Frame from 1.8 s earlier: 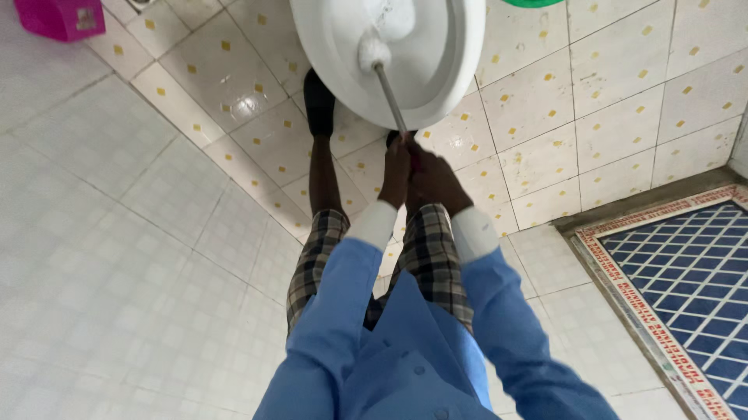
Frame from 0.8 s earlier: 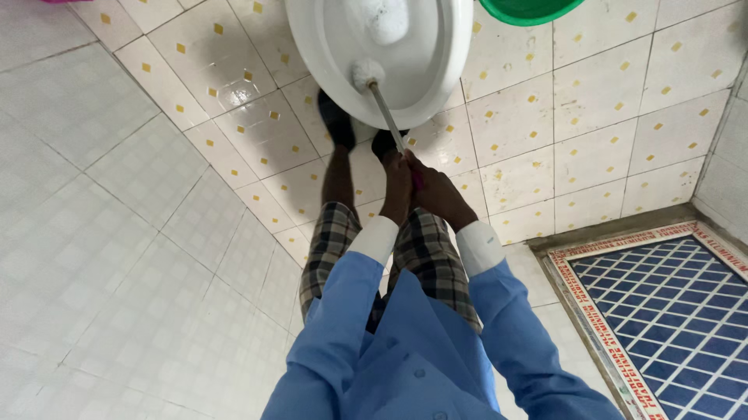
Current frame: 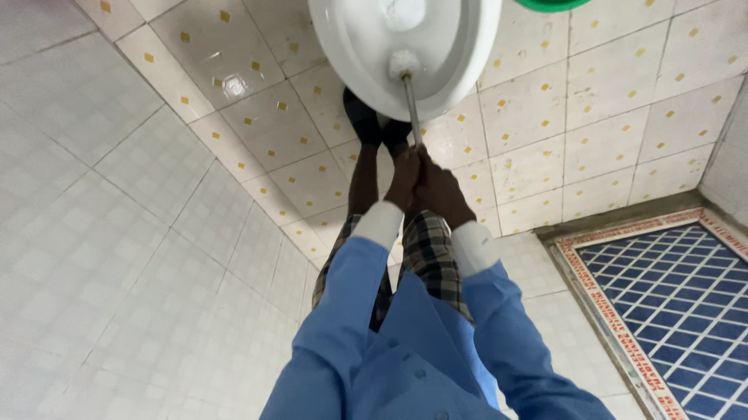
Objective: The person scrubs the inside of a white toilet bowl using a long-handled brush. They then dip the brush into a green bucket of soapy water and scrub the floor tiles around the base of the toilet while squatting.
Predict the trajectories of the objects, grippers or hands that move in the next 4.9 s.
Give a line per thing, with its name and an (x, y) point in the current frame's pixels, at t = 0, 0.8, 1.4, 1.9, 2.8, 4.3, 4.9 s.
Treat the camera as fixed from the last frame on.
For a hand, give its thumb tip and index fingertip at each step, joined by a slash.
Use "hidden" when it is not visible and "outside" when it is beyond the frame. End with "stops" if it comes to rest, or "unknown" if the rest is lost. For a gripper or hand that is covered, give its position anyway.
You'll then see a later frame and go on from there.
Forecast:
white toilet brush with long metal handle: (414, 113) (421, 119) (413, 128) (412, 131) hidden hidden hidden
left hand: (418, 141)/(429, 140) (427, 147)/(438, 150) (415, 170)/(424, 166) (447, 197)/(445, 209) outside unknown
right hand: (415, 183)/(421, 141) (420, 187)/(428, 144) (407, 193)/(418, 164) (437, 231)/(437, 203) unknown

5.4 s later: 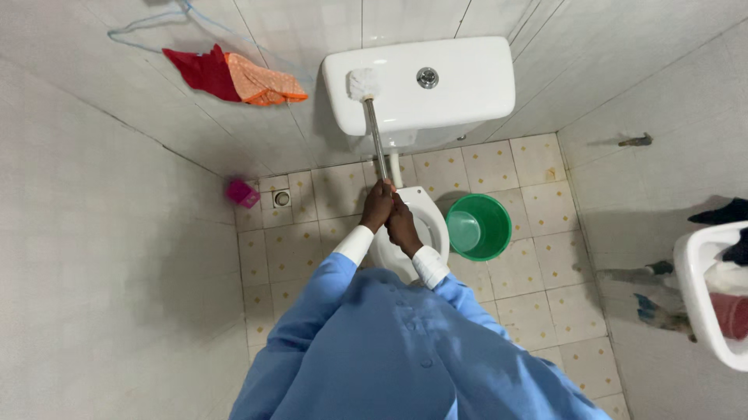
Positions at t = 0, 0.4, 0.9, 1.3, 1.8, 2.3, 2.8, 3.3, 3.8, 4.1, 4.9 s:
white toilet brush with long metal handle: (376, 138) (373, 139) (378, 137) (377, 128) (367, 118) (371, 121) (378, 127) (379, 108) (383, 110) (385, 113) (412, 104)
left hand: (386, 184)/(391, 192) (393, 184)/(388, 187) (381, 180)/(391, 196) (382, 168)/(389, 182) (370, 160)/(379, 179) (370, 164)/(377, 182) (377, 169)/(384, 188) (381, 150)/(387, 168) (383, 154)/(389, 174) (384, 156)/(390, 175) (404, 147)/(407, 168)
right hand: (389, 207)/(389, 194) (392, 210)/(389, 204) (388, 206)/(390, 194) (381, 195)/(382, 189) (372, 185)/(377, 176) (374, 195)/(372, 194) (380, 202)/(379, 192) (386, 175)/(377, 186) (387, 187)/(381, 183) (387, 189)/(379, 191) (400, 179)/(402, 167)

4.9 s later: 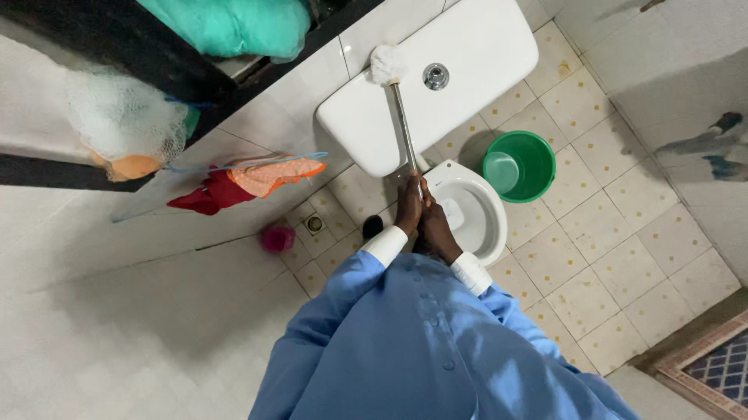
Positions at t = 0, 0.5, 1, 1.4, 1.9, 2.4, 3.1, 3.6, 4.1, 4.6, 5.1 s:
white toilet brush with long metal handle: (404, 126) (410, 129) (436, 136) (455, 131) (436, 121) (443, 96) (449, 129) (463, 115) (472, 142) (512, 139) (541, 150)
left hand: (412, 171)/(423, 189) (414, 177)/(423, 196) (433, 184)/(439, 205) (453, 178)/(457, 199) (447, 165)/(458, 184) (446, 135)/(453, 156) (452, 173)/(458, 190) (460, 155)/(464, 175) (468, 187)/(471, 208) (491, 186)/(482, 212) (506, 197)/(492, 222)
right hand: (420, 204)/(418, 189) (419, 209)/(417, 210) (432, 216)/(429, 214) (450, 211)/(444, 205) (456, 194)/(450, 192) (447, 175)/(448, 162) (455, 204)/(444, 199) (455, 189)/(452, 193) (459, 223)/(450, 222) (461, 225)/(453, 230) (470, 228)/(458, 235)

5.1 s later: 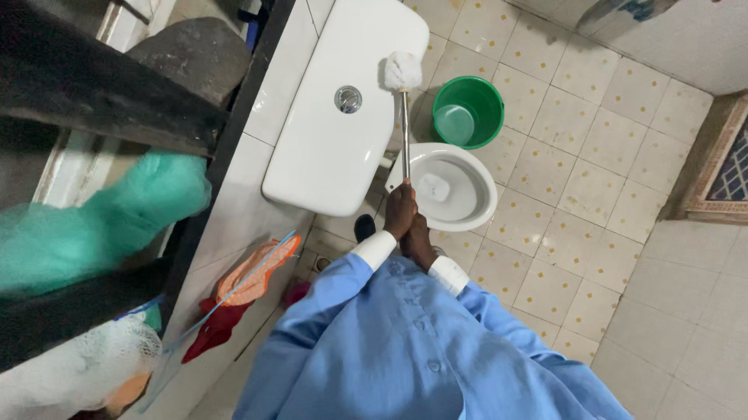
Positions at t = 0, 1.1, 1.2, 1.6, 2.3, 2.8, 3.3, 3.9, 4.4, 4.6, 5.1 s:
white toilet brush with long metal handle: (406, 131) (459, 114) (455, 106) (440, 124) (426, 69) (403, 76) (393, 42) (384, 57) (382, 85) (390, 81) (417, 100)
left hand: (406, 180)/(412, 201) (453, 151)/(456, 176) (451, 146)/(456, 172) (443, 166)/(453, 189) (431, 103)/(442, 127) (413, 115)/(426, 139) (400, 73)/(415, 95) (398, 94)/(414, 116) (397, 122)/(413, 143) (404, 120)/(419, 142) (425, 139)/(434, 165)
right hand: (404, 213)/(400, 223) (450, 188)/(446, 203) (450, 183)/(448, 198) (450, 200)/(448, 216) (437, 145)/(437, 157) (427, 147)/(429, 165) (416, 107)/(416, 124) (415, 125)/(417, 145) (414, 154)/(414, 171) (417, 158)/(420, 175) (434, 175)/(435, 193)

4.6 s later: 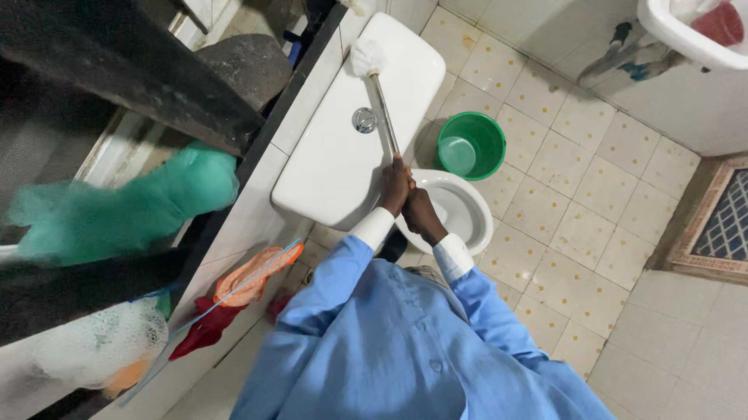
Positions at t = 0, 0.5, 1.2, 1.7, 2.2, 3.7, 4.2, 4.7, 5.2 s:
white toilet brush with long metal handle: (386, 114) (410, 135) (434, 116) (410, 156) (376, 162) (334, 140) (362, 143) (372, 152) (340, 191)
left hand: (396, 153)/(408, 176) (415, 174)/(421, 200) (435, 150)/(442, 177) (416, 194)/(427, 218) (388, 198)/(401, 217) (358, 164)/(377, 176) (384, 169)/(400, 184) (388, 183)/(402, 203) (367, 215)/(384, 226)
right hand: (404, 192)/(406, 209) (419, 210)/(418, 228) (441, 184)/(440, 205) (424, 228)/(426, 247) (398, 235)/(398, 238) (385, 192)/(383, 194) (401, 205)/(402, 207) (400, 212)/(402, 224) (392, 239)/(390, 245)

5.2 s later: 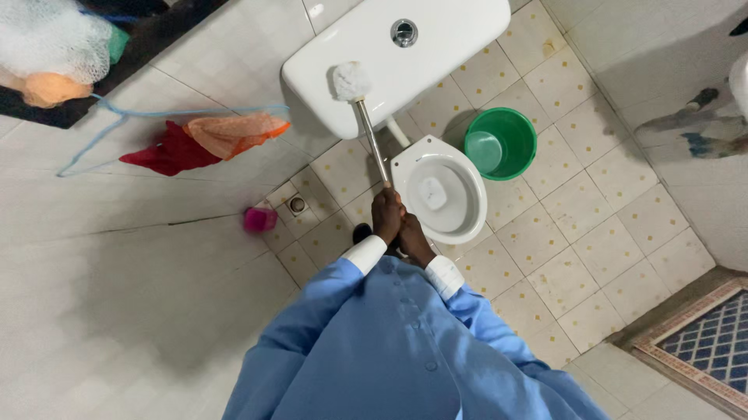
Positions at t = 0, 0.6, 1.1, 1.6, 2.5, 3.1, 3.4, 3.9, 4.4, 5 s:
white toilet brush with long metal handle: (373, 140) (419, 169) (410, 157) (404, 127) (421, 91) (360, 112) (373, 94) (442, 38) (376, 98) (405, 163)
left hand: (387, 182)/(397, 203) (418, 208)/(421, 232) (410, 206)/(416, 226) (407, 173)/(413, 200) (436, 152)/(427, 121) (379, 145)/(396, 169) (393, 130)/(406, 154) (449, 70)/(459, 101) (400, 123)/(421, 144) (436, 193)/(457, 207)
right hand: (398, 219)/(393, 225) (408, 244)/(407, 244) (407, 239)/(400, 242) (404, 214)/(402, 223) (426, 169)/(425, 187) (393, 186)/(396, 207) (405, 175)/(411, 189) (461, 104)/(460, 132) (429, 155)/(437, 173) (462, 220)/(469, 235)

